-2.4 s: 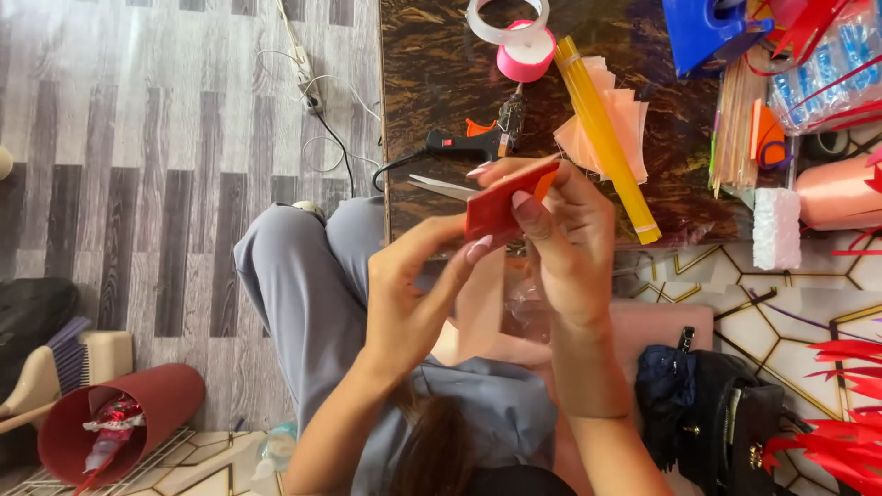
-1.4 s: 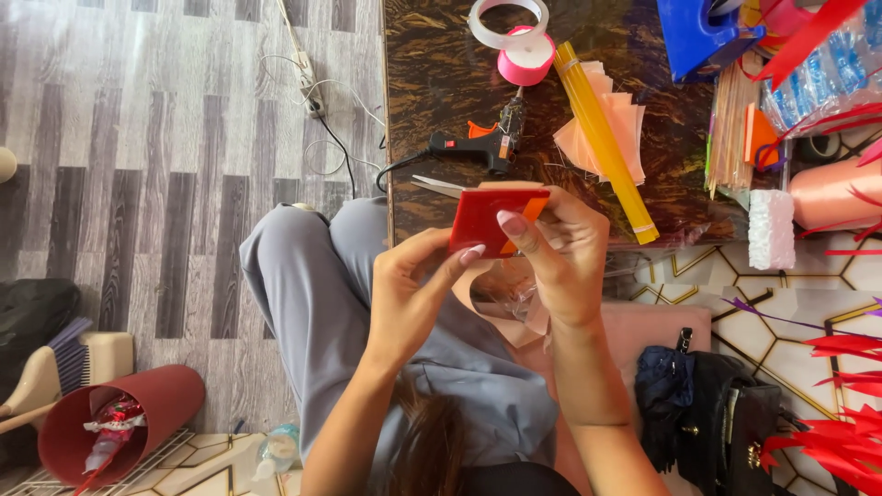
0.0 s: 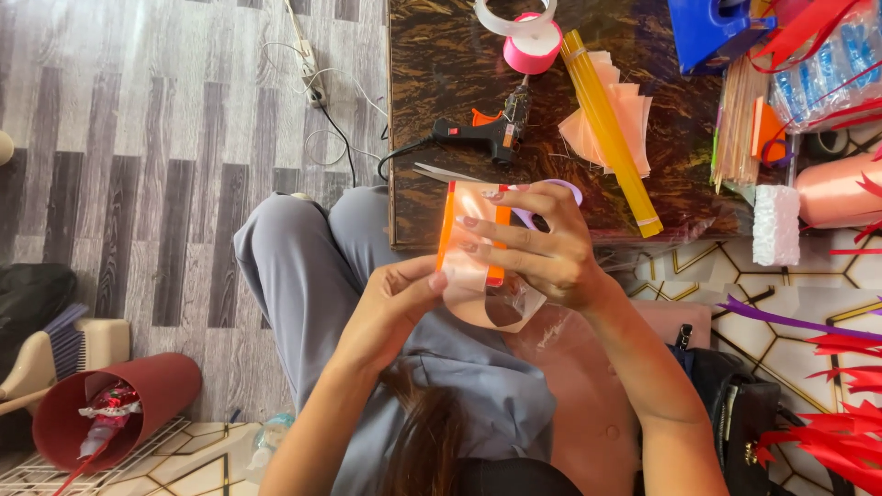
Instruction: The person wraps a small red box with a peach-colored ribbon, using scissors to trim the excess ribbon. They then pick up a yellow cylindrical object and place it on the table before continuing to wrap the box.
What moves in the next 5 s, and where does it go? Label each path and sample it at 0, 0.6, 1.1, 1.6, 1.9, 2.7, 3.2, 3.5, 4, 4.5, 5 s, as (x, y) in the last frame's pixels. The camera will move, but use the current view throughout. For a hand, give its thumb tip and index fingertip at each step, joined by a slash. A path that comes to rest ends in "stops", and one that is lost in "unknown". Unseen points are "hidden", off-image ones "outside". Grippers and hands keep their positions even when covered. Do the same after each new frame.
small flat red-orange box: (473, 234) (471, 220) (479, 218) (482, 219) (475, 270) (475, 268) (482, 205) (480, 197) (485, 200) (485, 228) (481, 270)
peach satin ribbon: (471, 262) (471, 238) (476, 235) (479, 232) (474, 276) (473, 279) (479, 230) (475, 221) (475, 228) (481, 257) (478, 282)
left hand: (449, 276)/(464, 261) (463, 270)/(461, 248) (467, 267)/(466, 253) (459, 267)/(461, 262) (451, 258)/(458, 253) (455, 248)/(465, 244) (464, 214)/(474, 202) (465, 221)/(471, 216) (469, 257)/(479, 237) (473, 283)/(480, 306) (455, 305)/(475, 304)
right hand: (492, 257)/(468, 249) (480, 244)/(477, 228) (476, 254)/(481, 226) (474, 248)/(482, 233) (468, 264)/(473, 254) (495, 249)/(481, 250) (494, 233)/(491, 214) (491, 228)/(490, 217) (488, 219)/(488, 208) (498, 235)/(490, 217) (513, 261)/(497, 249)

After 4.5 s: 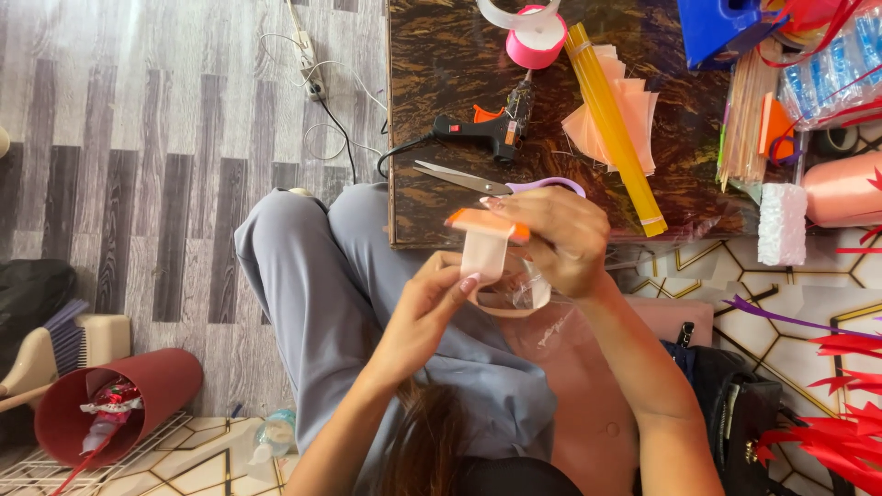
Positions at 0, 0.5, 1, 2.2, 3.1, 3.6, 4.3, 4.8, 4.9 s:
small flat red-orange box: (488, 225) (484, 267) (488, 259) (488, 249) (478, 236) (487, 237) (484, 252) (481, 246) (479, 238)
peach satin ribbon: (484, 254) (481, 279) (485, 273) (485, 266) (476, 250) (478, 250) (478, 268) (477, 260) (476, 252)
left hand: (476, 280)/(482, 303) (457, 302)/(477, 301) (465, 302)/(482, 304) (471, 278)/(479, 260) (469, 289)/(474, 272) (463, 277)/(471, 255) (475, 325)/(495, 307) (471, 308)/(489, 301) (470, 299)/(490, 301)
right hand: (501, 231)/(493, 213) (517, 258)/(501, 246) (524, 252)/(504, 237) (508, 246)/(497, 240) (513, 231)/(505, 228) (488, 259)/(489, 237) (501, 227)/(497, 238) (496, 243)/(485, 227) (517, 228)/(507, 200)

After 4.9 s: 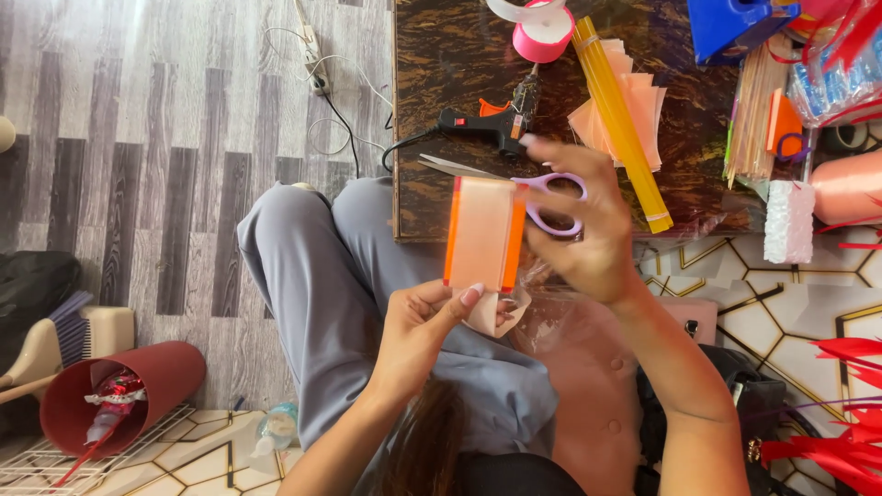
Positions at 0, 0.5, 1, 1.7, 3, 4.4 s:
small flat red-orange box: (484, 234) (494, 236) (493, 245) (485, 240) (494, 256) (488, 252)
peach satin ribbon: (481, 248) (485, 249) (487, 258) (480, 253) (488, 270) (482, 265)
left hand: (475, 295)/(495, 297) (485, 279)/(497, 288) (475, 300)/(487, 290) (468, 290)/(480, 286) (473, 323)/(484, 305) (472, 293)/(483, 284)
right hand: (522, 225)/(513, 196) (505, 254)/(505, 228) (514, 255)/(494, 241) (548, 229)/(548, 193) (516, 243)/(507, 250) (497, 254)/(485, 237)

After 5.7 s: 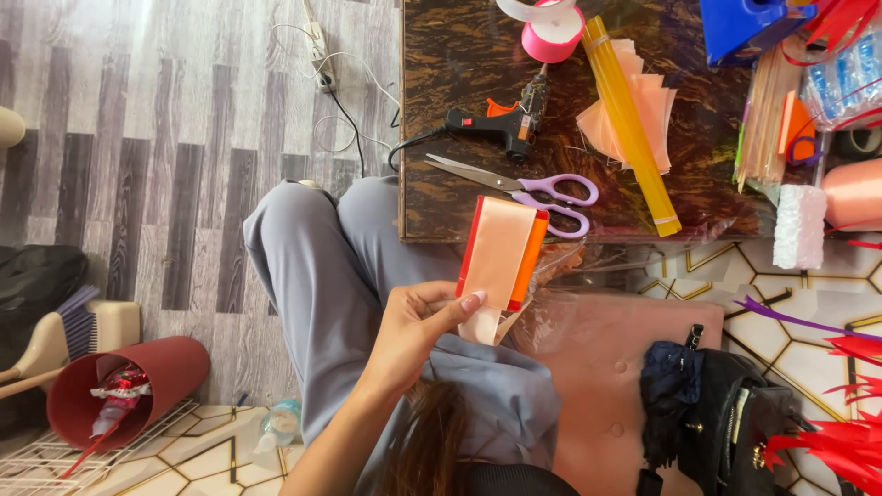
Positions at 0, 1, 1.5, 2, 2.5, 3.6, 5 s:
left hand: (477, 299)/(483, 296) (483, 307)/(495, 306) (483, 298)/(487, 293) (489, 292)/(495, 288) (487, 293)/(492, 286) (496, 297)/(512, 295) (483, 299)/(495, 289)

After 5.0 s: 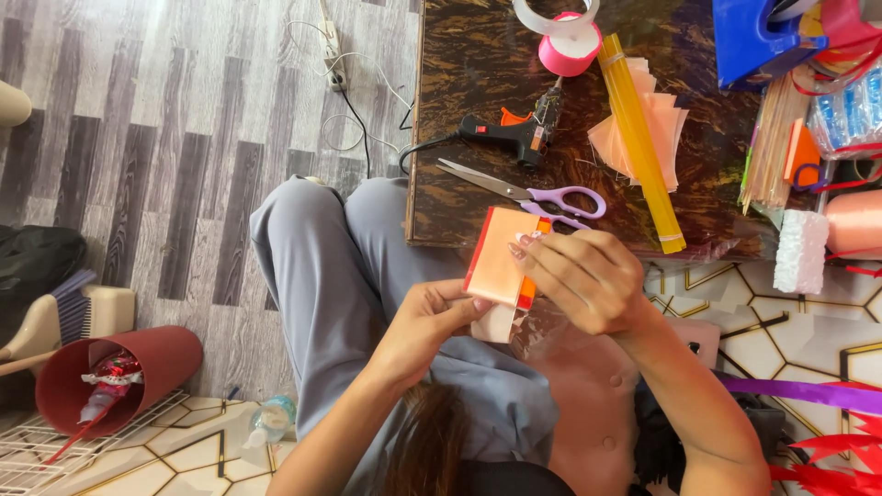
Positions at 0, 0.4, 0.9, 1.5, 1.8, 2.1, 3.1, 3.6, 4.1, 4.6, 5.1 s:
small flat red-orange box: (506, 258) (499, 254) (502, 248) (499, 268) (495, 256) (496, 259) (491, 231) (255, 263) (68, 235) (413, 161) (512, 165)
peach satin ribbon: (499, 270) (494, 267) (497, 260) (493, 279) (488, 270) (489, 273) (492, 243) (276, 279) (218, 249) (410, 198) (498, 199)
purple-handled scissors: (524, 194) (524, 194) (524, 194) (524, 194) (524, 194) (524, 194) (524, 194) (524, 194) (526, 199) (543, 219) (602, 246)
left hand: (487, 302)/(498, 292) (484, 305)/(495, 292) (486, 297)/(493, 286) (487, 301)/(498, 298) (479, 314)/(491, 303) (477, 308)/(492, 305) (482, 265)/(490, 250) (287, 289)/(279, 272) (112, 304)/(78, 278) (403, 202)/(407, 198) (486, 201)/(488, 205)
right hand: (526, 257)/(522, 256) (523, 255)/(514, 255) (553, 250)/(531, 213) (514, 264)/(503, 262) (514, 264)/(497, 253) (512, 266)/(493, 259) (508, 253)/(513, 241) (570, 226)/(577, 198) (573, 238)/(571, 208) (600, 253)/(592, 234) (644, 289)/(625, 249)

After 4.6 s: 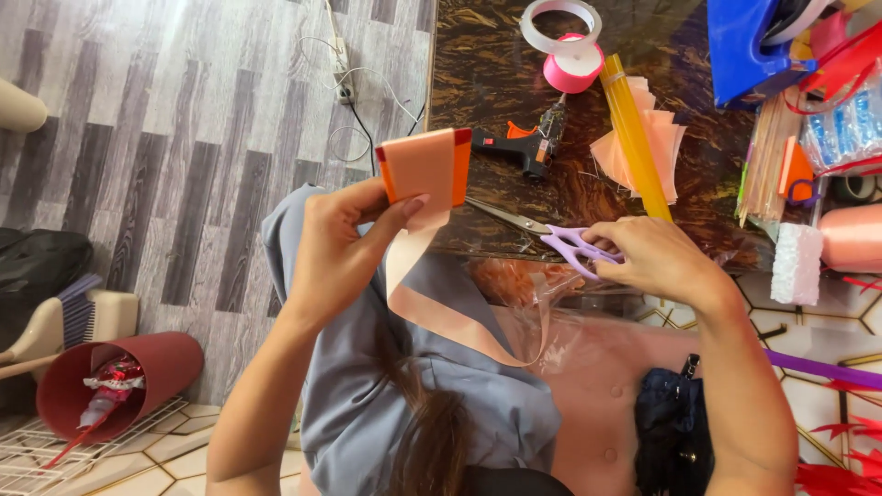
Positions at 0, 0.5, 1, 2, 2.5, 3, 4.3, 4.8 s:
small flat red-orange box: (425, 172) (517, 177) (526, 189) (526, 191) (526, 190) (528, 192) (511, 189) (528, 222)
peach satin ribbon: (420, 207) (503, 209) (512, 220) (514, 222) (517, 219) (521, 216) (509, 190) (527, 223)
purple-handled scissors: (546, 230) (603, 256) (601, 263) (597, 260) (598, 261) (593, 261) (659, 164) (688, 156)
left hand: (414, 210)/(418, 206) (492, 210)/(493, 214) (503, 214)/(509, 216) (507, 216)/(512, 221) (507, 213)/(515, 216) (512, 217)/(519, 220) (492, 216)/(496, 210) (508, 245)/(506, 253)
right hand: (601, 264)/(594, 246) (644, 300)/(625, 261) (641, 296)/(630, 292) (633, 287)/(626, 294) (635, 286)/(620, 289) (620, 286)/(620, 294) (609, 245)/(617, 221) (539, 216)/(579, 183)

